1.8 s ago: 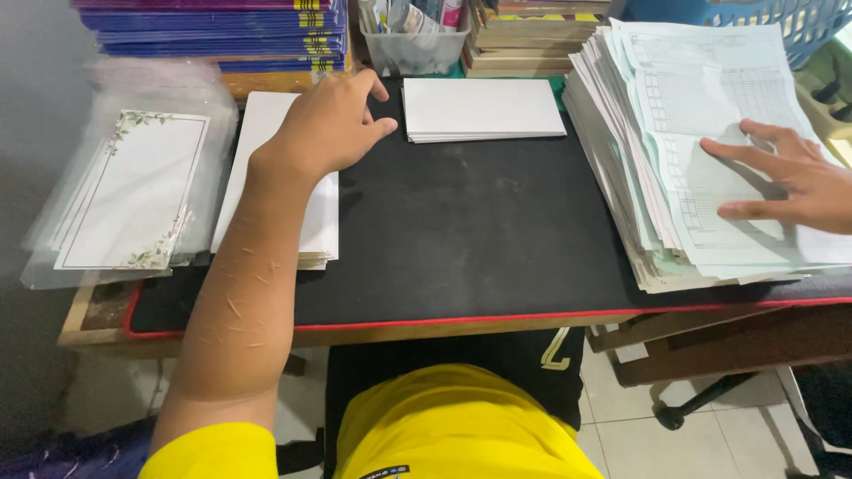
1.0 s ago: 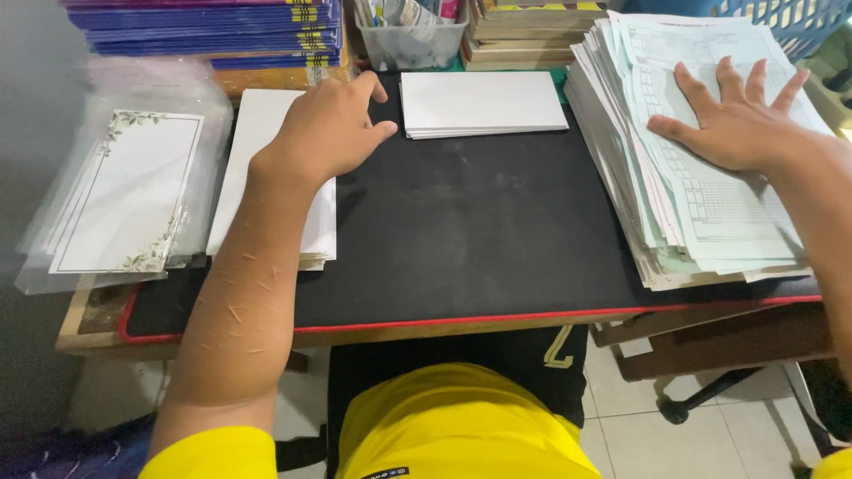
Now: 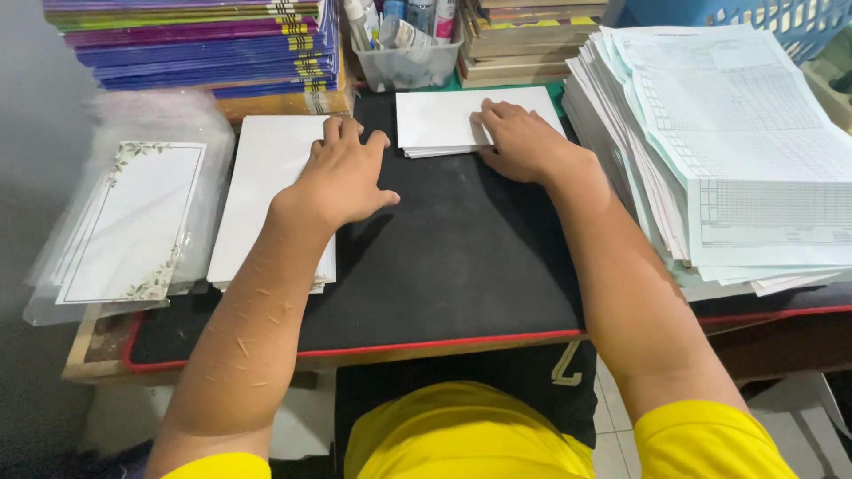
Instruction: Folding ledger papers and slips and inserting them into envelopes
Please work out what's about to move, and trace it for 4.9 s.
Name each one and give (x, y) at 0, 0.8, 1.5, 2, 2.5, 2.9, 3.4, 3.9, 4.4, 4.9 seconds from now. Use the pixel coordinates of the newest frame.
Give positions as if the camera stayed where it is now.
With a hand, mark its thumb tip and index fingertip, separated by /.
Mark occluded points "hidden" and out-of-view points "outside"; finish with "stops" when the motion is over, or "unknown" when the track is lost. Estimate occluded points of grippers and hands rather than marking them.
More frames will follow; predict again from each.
white envelope: (477, 118) (474, 83) (446, 182) (447, 159) (451, 165) (471, 193) (469, 189) (444, 147) (478, 109) (349, 155)
pale green ledger sheet: hidden hidden hidden hidden (436, 174) (457, 153) (525, 85) (469, 277) stops
left hand: (389, 199)/(380, 145) (446, 154)/(418, 74) (427, 156)/(448, 120) (416, 146)/(430, 109) (424, 139)/(423, 124) (403, 111)/(417, 144) (425, 163)/(436, 135) (387, 139)/(415, 124) (372, 81)/(374, 80) (331, 127)/(335, 81)
right hand: (483, 157)/(480, 118) (493, 96)/(526, 62) (459, 164)/(456, 144) (467, 183)/(471, 183) (458, 179)/(463, 170) (481, 127)/(492, 120) (589, 59)/(596, 60) (469, 190)/(509, 191) (480, 100)/(480, 101) (400, 190)/(387, 192)

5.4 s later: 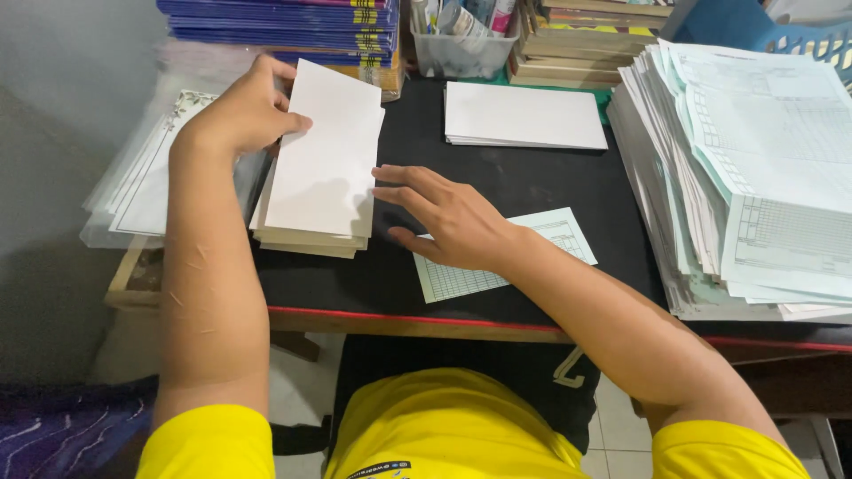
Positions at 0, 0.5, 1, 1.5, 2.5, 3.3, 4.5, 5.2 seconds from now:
white envelope: (328, 149) (314, 161) (306, 160) (329, 170) stops
pale green ledger sheet: (503, 257) (503, 257) (503, 257) (501, 253) (505, 265) (490, 149) (493, 68) (473, 59)
left hand: (305, 117)/(293, 81) (305, 97)/(269, 86) (310, 100)/(278, 85) (380, 94)/(363, 49) (511, 260)/(504, 209) (487, 115)/(484, 115) (411, 32)/(387, 13) (331, 20)/outside
right hand: (389, 230)/(377, 193) (385, 239)/(370, 181) (385, 224)/(374, 170) (512, 276)/(502, 203) (541, 252)/(538, 225) (571, 56)/(577, 89) (563, 66)/(575, 69) (643, 37)/(633, 45)

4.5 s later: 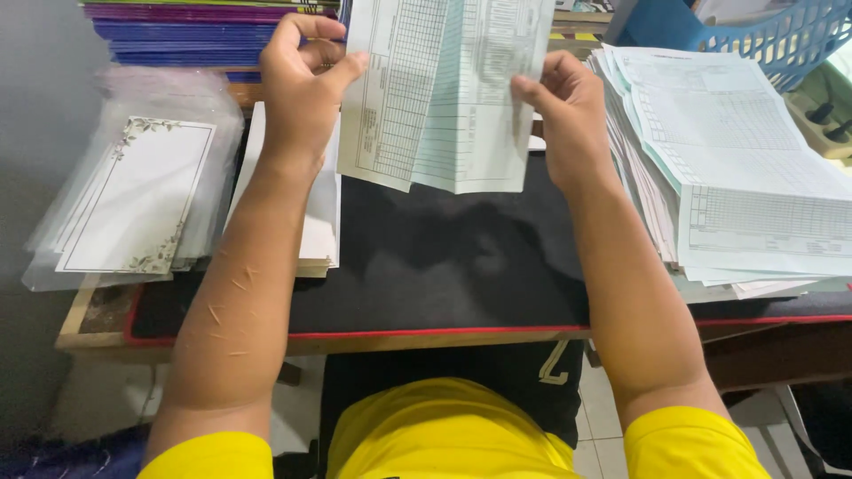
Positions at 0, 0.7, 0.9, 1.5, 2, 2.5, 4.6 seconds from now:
pale green ledger sheet: (446, 87) (427, 78) (422, 76) (396, 72) (388, 84) (364, 107) (729, 80)
left hand: (364, 54)/(339, 37) (283, 45)/(266, 20) (289, 48)/(264, 3) (253, 42)/outside (251, 46)/outside (222, 51)/(204, 23) (369, 106)/(359, 80)
right hand: (514, 79)/(525, 81) (585, 47)/(578, 55) (583, 49)/(577, 61) (560, 61)/(553, 85) (545, 73)/(543, 72) (534, 92)/(503, 81) (819, 333)/(836, 367)

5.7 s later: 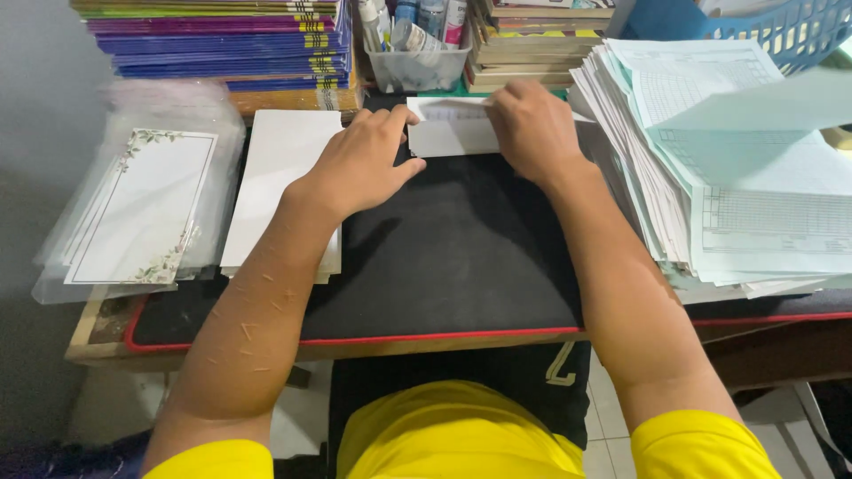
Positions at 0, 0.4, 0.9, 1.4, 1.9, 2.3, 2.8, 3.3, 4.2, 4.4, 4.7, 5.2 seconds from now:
pale green ledger sheet: (726, 113) (726, 113) (726, 113) (726, 113) (726, 113) (726, 113) (726, 113) (726, 113) (726, 113) (726, 113) (736, 92) (733, 113)
white envelope: (473, 126) (494, 97) (451, 134) (446, 142) (446, 155) (461, 155) (495, 137) (468, 128) (396, 136) (397, 132) (393, 131) (396, 125)
folded pale green ledger slip: hidden hidden hidden hidden (432, 141) (444, 137) (496, 73) (565, 64) (476, 220) stops
left hand: (422, 163)/(414, 126) (464, 162)/(429, 75) (410, 108)/(410, 110) (398, 124)/(429, 96) (411, 128)/(427, 109) (425, 113)/(435, 112) (421, 100)/(433, 79) (392, 117)/(393, 85) (341, 92)/(340, 70) (340, 96)/(338, 74) (339, 96)/(339, 69) (345, 90)/(344, 60)
right hand: (493, 109)/(496, 112) (520, 85)/(544, 60) (526, 85)/(540, 73) (492, 98)/(502, 88) (456, 164)/(467, 150) (463, 149)/(481, 161) (516, 71)/(545, 57) (605, 33)/(609, 48) unknown

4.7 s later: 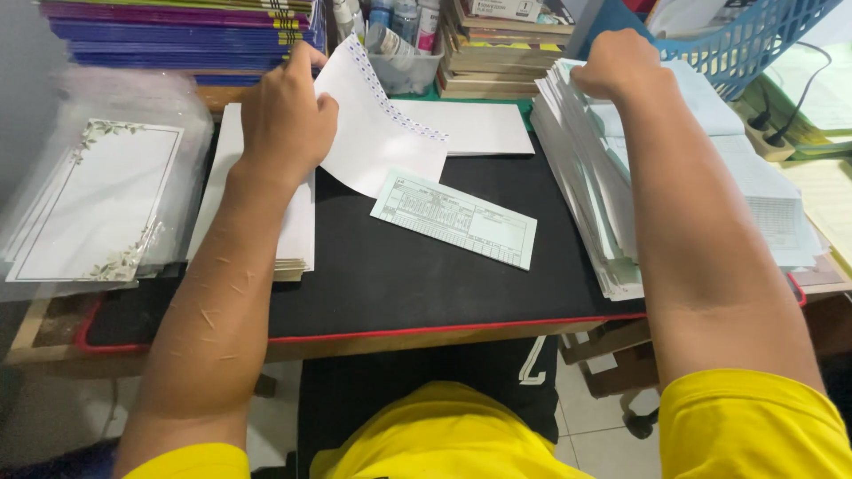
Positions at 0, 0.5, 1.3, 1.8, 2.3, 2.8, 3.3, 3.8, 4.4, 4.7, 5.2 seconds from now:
pale green ledger sheet: (686, 104) (684, 116) (681, 149) (683, 144) (641, 117) stops
white envelope: (373, 133) (376, 127) (382, 126) (388, 128) (387, 136) (387, 135) (384, 86) (331, 90) (367, 109) (323, 166) (276, 186)
left hand: (318, 97)/(319, 71) (325, 92)/(324, 62) (330, 90)/(325, 71) (337, 100)/(335, 80) (342, 105)/(342, 88) (333, 103)/(336, 88) (295, 40)/(270, 2) (266, 38)/(234, 34) (267, 26)/(300, 67) (315, 103)/(297, 47) (242, 132)/(213, 90)

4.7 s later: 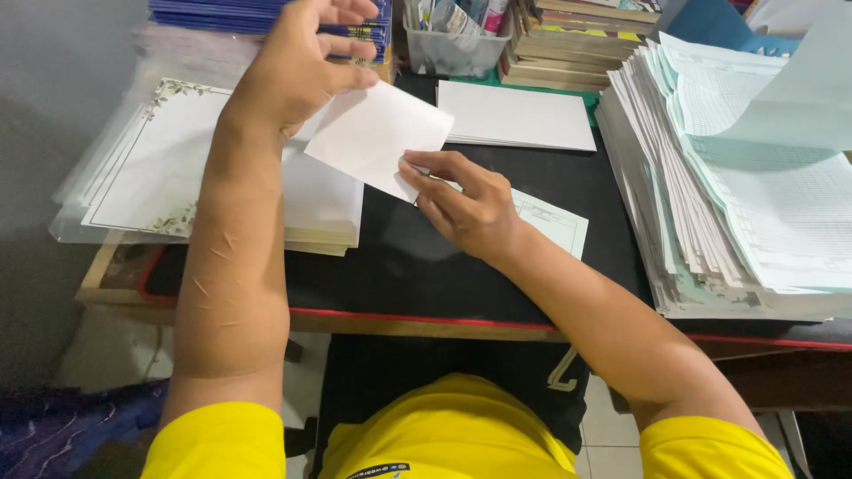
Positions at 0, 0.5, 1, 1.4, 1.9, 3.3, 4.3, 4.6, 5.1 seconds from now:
white envelope: (379, 137) (328, 155) (330, 161) (312, 157) (315, 156) stops
left hand: (377, 73)/(366, 13) (301, 97)/(277, 53) (312, 85)/(259, 62) (316, 92)/(281, 81) (298, 65)/(285, 57) (312, 84)/(300, 67) (294, 94)/(265, 122) (304, 97)/(266, 113) (283, 50)/(241, 47)
right hand: (424, 181)/(406, 171) (376, 227)/(353, 213) (386, 147)/(412, 122) (326, 144)/(374, 113) (306, 249)/(352, 119) (358, 133)/(381, 113) (387, 130)/(397, 117) (356, 149)/(380, 128) (419, 173)/(433, 118)

